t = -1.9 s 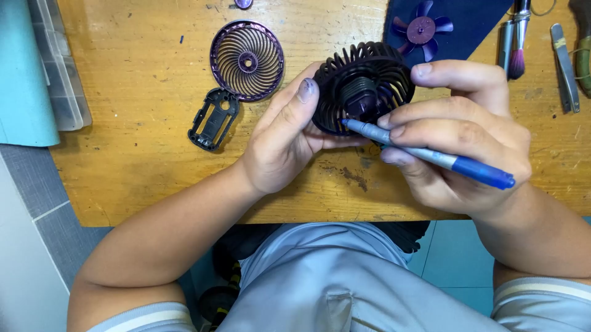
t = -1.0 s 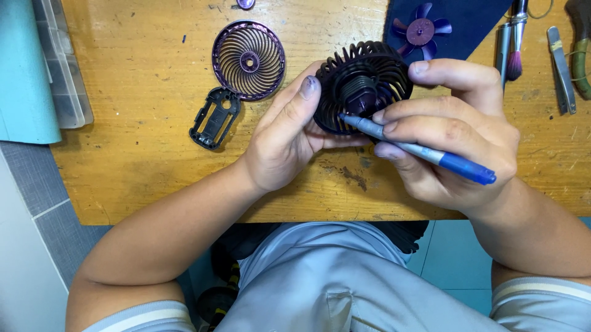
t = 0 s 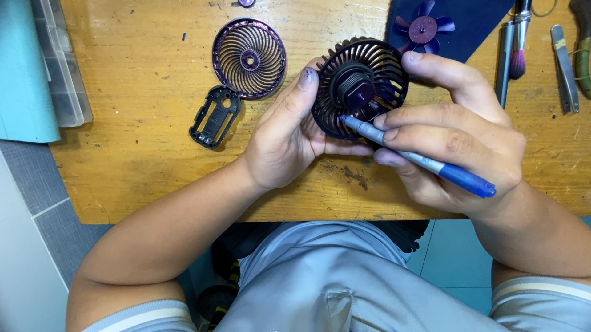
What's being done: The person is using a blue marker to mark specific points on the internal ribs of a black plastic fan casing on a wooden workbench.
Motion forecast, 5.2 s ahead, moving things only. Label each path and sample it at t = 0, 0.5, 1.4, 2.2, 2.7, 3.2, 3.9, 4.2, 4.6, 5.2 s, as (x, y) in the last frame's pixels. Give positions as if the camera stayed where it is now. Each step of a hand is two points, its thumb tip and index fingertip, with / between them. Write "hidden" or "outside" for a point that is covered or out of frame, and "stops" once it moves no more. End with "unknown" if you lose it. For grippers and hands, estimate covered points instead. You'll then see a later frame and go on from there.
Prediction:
blue and silver marker: (418, 156) (420, 158) (419, 157) (418, 157) (412, 163) (411, 162) (415, 167) (417, 166) (413, 168) (419, 160)
left hand: (313, 73)/(360, 66) (316, 73)/(355, 66) (316, 70)/(356, 47) (314, 80)/(351, 46) (313, 77)/(350, 43) (311, 80)/(349, 40) (311, 79)/(355, 47) (315, 83)/(356, 49) stops
right hand: (385, 153)/(388, 136) (385, 157)/(390, 138) (384, 158)/(389, 141) (382, 154)/(389, 138) (378, 156)/(385, 141) (377, 156)/(383, 143) (385, 163)/(384, 151) (383, 160)/(383, 146) (383, 166)/(381, 151) (381, 160)/(386, 144)

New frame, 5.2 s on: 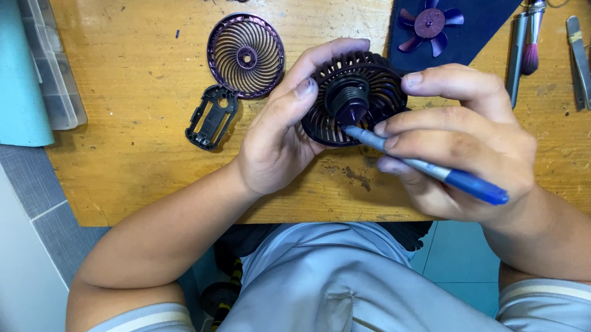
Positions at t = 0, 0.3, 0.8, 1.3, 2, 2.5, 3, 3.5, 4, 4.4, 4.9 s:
blue and silver marker: (424, 164) (420, 169) (426, 164) (432, 163) (447, 159) (420, 167) (424, 160) (424, 166) (433, 162) (420, 166) (433, 168)
left hand: (315, 87)/(360, 47) (311, 87)/(358, 48) (312, 86)/(358, 48) (313, 87)/(360, 50) (313, 90)/(360, 51) (316, 74)/(357, 40) (320, 72)/(358, 40) (319, 73)/(357, 38) (318, 79)/(359, 39) (319, 83)/(361, 42) (321, 95)/(367, 48)
right hand: (384, 164)/(389, 146) (384, 166)/(385, 154) (383, 159)/(389, 148) (385, 162)/(395, 145) (393, 159)/(407, 143) (382, 159)/(388, 140) (383, 153)/(391, 141) (384, 160)/(392, 148) (387, 158)/(395, 141) (382, 160)/(387, 148) (386, 166)/(394, 155)

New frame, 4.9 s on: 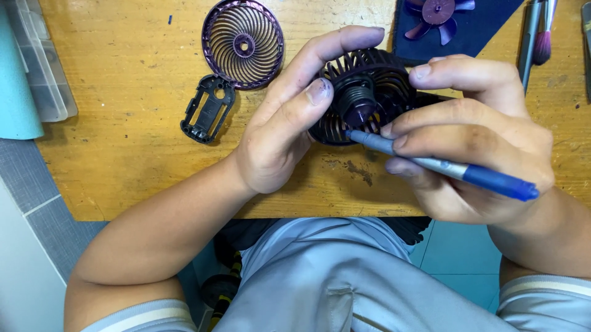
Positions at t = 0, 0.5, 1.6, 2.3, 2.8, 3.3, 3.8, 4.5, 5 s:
blue and silver marker: (441, 164) (451, 167) (457, 157) (440, 157) (432, 163) (427, 167) (424, 173) (410, 176) (393, 178)
left hand: (324, 86)/(373, 36) (325, 93)/(375, 42) (327, 94)/(373, 38) (328, 82)/(370, 34) (324, 78)/(367, 34) (322, 71)/(362, 34) (313, 57)/(358, 31) (315, 59)/(358, 29) (314, 61)/(354, 26)
right hand: (391, 162)/(400, 151) (400, 165)/(405, 150) (405, 159)/(411, 138) (391, 157)/(400, 141) (385, 163)/(393, 143) (386, 164)/(392, 143) (388, 167)/(393, 151) (384, 176)/(383, 160) (369, 168)/(378, 163)

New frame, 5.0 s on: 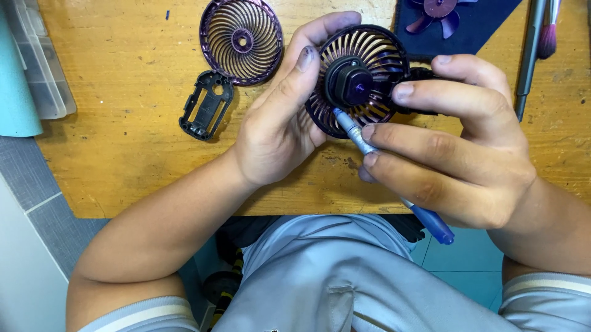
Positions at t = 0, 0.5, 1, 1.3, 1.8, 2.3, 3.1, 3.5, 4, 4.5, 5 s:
black plastic fan casing with motor and handle: (359, 81) (361, 81) (363, 83) (358, 83) (357, 90) (356, 94) stops
blue and silver marker: (392, 175) (394, 173) (417, 174) (457, 163) (453, 163) (436, 165) (453, 158) (448, 156) (451, 162) (430, 164) (434, 158)
left hand: (311, 56)/(353, 21) (312, 58)/(353, 18) (318, 66)/(354, 22) (311, 69)/(354, 13) (308, 99)/(357, 31) (314, 111)/(361, 44) (315, 107)/(364, 41) (312, 105)/(359, 36) (315, 96)/(365, 52) (321, 90)/(360, 42) (319, 88)/(361, 41)
right hand: (368, 165)/(377, 160) (367, 167)/(374, 159) (380, 163)/(393, 151) (410, 161)/(420, 138) (401, 161)/(417, 139) (387, 160)/(396, 147) (399, 157)/(411, 141) (398, 155)/(407, 139) (397, 161)/(406, 142) (384, 161)/(395, 149) (387, 153)/(397, 144)

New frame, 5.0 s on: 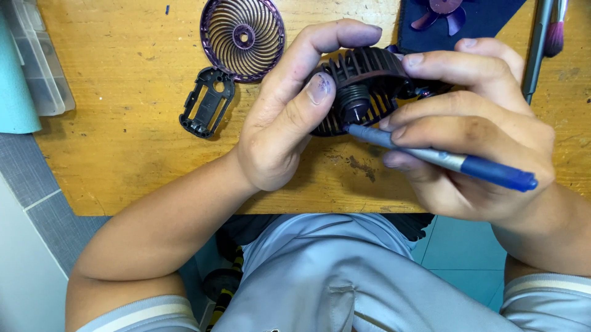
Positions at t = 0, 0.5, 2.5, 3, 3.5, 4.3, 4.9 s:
black plastic fan casing with motor and handle: (358, 89) (359, 89) (366, 82) (365, 66) (366, 63) (359, 63) (365, 73)
blue and silver marker: (440, 157) (438, 152) (506, 164) hidden hidden hidden hidden
left hand: (325, 84)/(367, 36) (324, 79)/(367, 32) (324, 47)/(371, 30) (326, 25)/(379, 14) (322, 24)/(377, 3) (317, 23)/(374, 3) (321, 33)/(377, 7)
right hand: (392, 152)/(402, 142) (389, 147)/(398, 140) (454, 163)/(469, 143) unknown

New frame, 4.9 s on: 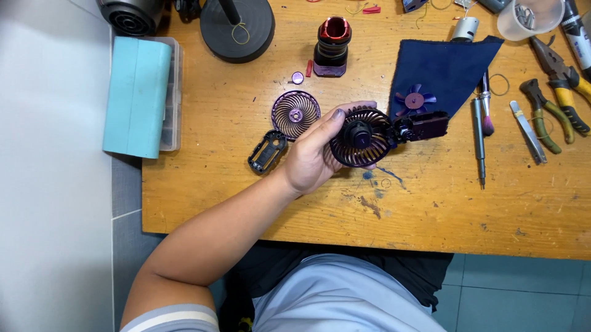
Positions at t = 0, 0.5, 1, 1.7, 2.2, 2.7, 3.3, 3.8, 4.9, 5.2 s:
blue and silver marker: hidden hidden (435, 178) (411, 173) (423, 171) (415, 169) (419, 168) (422, 170) (424, 168) (416, 169)
left hand: (342, 114)/(371, 105) (338, 113)/(360, 107) (338, 114)/(363, 111) (343, 124)/(362, 109) stops

